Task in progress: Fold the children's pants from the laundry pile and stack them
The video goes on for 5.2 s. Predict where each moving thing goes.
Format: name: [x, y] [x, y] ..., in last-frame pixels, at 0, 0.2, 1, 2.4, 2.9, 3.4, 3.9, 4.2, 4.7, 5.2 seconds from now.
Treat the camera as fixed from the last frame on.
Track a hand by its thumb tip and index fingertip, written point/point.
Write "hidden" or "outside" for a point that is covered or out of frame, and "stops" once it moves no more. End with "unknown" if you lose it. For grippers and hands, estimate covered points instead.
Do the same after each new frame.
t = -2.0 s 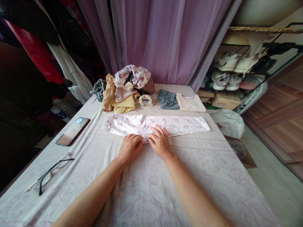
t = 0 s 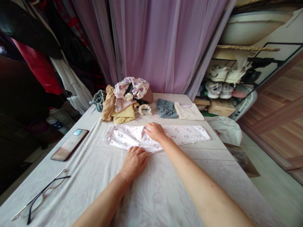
left hand: [146, 157]/[150, 155] [146, 158]/[150, 156] [149, 157]/[152, 153] [114, 131]/[110, 128] [114, 132]/[110, 132] [110, 133]/[106, 123] [139, 141]/[138, 132] [150, 155]/[150, 146] [151, 148]/[149, 150] [151, 150]/[150, 150]
right hand: [146, 130]/[145, 127] [142, 127]/[143, 128] [153, 132]/[152, 129] [151, 128]/[151, 129] [153, 128]/[151, 127] [152, 132]/[150, 129] [196, 130]/[193, 127] [210, 135]/[208, 137] [205, 134]/[207, 130] [205, 130]/[204, 125]

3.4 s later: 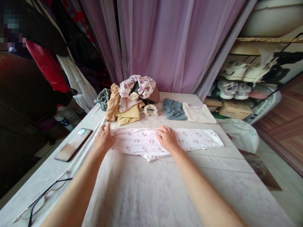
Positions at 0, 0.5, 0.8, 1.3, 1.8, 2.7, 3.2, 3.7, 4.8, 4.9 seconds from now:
left hand: [113, 134]/[110, 123] [143, 144]/[142, 134] [154, 160]/[155, 149] [156, 153]/[154, 154] [156, 154]/[155, 154] [155, 153]/[154, 154] [155, 156]/[155, 157] [146, 156]/[148, 156] [138, 156]/[145, 152] [138, 156]/[145, 152]
right hand: [157, 135]/[154, 131] [206, 134]/[202, 131] [222, 141]/[220, 143] [216, 139]/[219, 135] [217, 135]/[215, 128] [226, 144]/[224, 144] [224, 146]/[223, 147] [208, 142]/[203, 139] [152, 162]/[150, 163] [152, 162]/[149, 162]

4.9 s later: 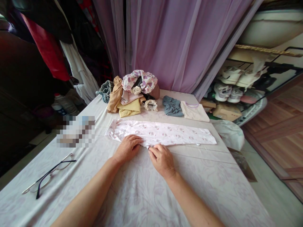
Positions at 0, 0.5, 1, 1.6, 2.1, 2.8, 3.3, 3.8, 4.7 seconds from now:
left hand: [138, 145]/[145, 142] [138, 145]/[145, 142] [137, 146]/[144, 142] [127, 137]/[130, 135] [130, 138]/[131, 137] [128, 138]/[131, 128] [129, 139]/[132, 137] [134, 141]/[135, 143] [128, 138]/[128, 137]
right hand: [151, 151]/[148, 151] [147, 147]/[147, 146] [149, 151]/[148, 154] [149, 152]/[149, 156] [153, 142]/[151, 144] [141, 132]/[140, 133] [136, 124]/[138, 124] [136, 121]/[137, 121] [121, 121]/[122, 121]

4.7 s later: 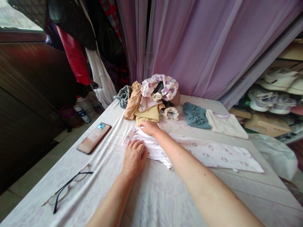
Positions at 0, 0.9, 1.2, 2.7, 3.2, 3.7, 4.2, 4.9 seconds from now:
left hand: [147, 151]/[147, 148] [147, 149]/[144, 139] [147, 148]/[144, 139] [160, 167]/[171, 163] [174, 170]/[170, 167] [169, 166]/[170, 165] [171, 169]/[169, 170] [170, 171]/[173, 168]
right hand: [139, 129]/[139, 128] [171, 127]/[167, 127] [174, 143]/[170, 142] [170, 170]/[170, 175] [186, 168]/[181, 167] [187, 166]/[183, 163] [183, 166]/[181, 167] [183, 167]/[179, 167]

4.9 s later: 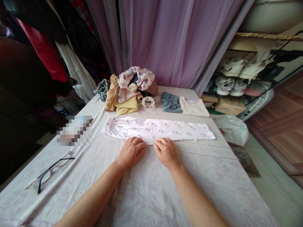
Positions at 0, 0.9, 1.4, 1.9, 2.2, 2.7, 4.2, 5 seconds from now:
left hand: [144, 148]/[147, 146] [145, 146]/[145, 149] [144, 149]/[149, 144] [145, 147]/[147, 147] [145, 148]/[146, 147] [145, 147]/[144, 146] [133, 140]/[136, 137] [110, 125]/[106, 125]
right hand: [155, 144]/[152, 145] [154, 123]/[153, 123] [151, 120]/[150, 121] [151, 116]/[150, 118] [152, 131]/[149, 128] [158, 129]/[158, 123] [143, 145]/[140, 147] [143, 148]/[139, 145]

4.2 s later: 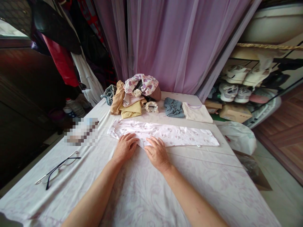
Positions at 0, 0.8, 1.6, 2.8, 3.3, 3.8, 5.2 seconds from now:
left hand: [136, 142]/[139, 140] [115, 128]/[111, 127] [118, 122]/[116, 122] [135, 126]/[133, 120] [132, 125]/[130, 119] [132, 125]/[130, 119] [151, 134]/[153, 127]
right hand: [146, 148]/[143, 150] [146, 151]/[142, 148] [146, 151]/[142, 146] [148, 131]/[148, 124] [175, 132]/[175, 126] [204, 133]/[206, 132] [206, 132]/[209, 132]

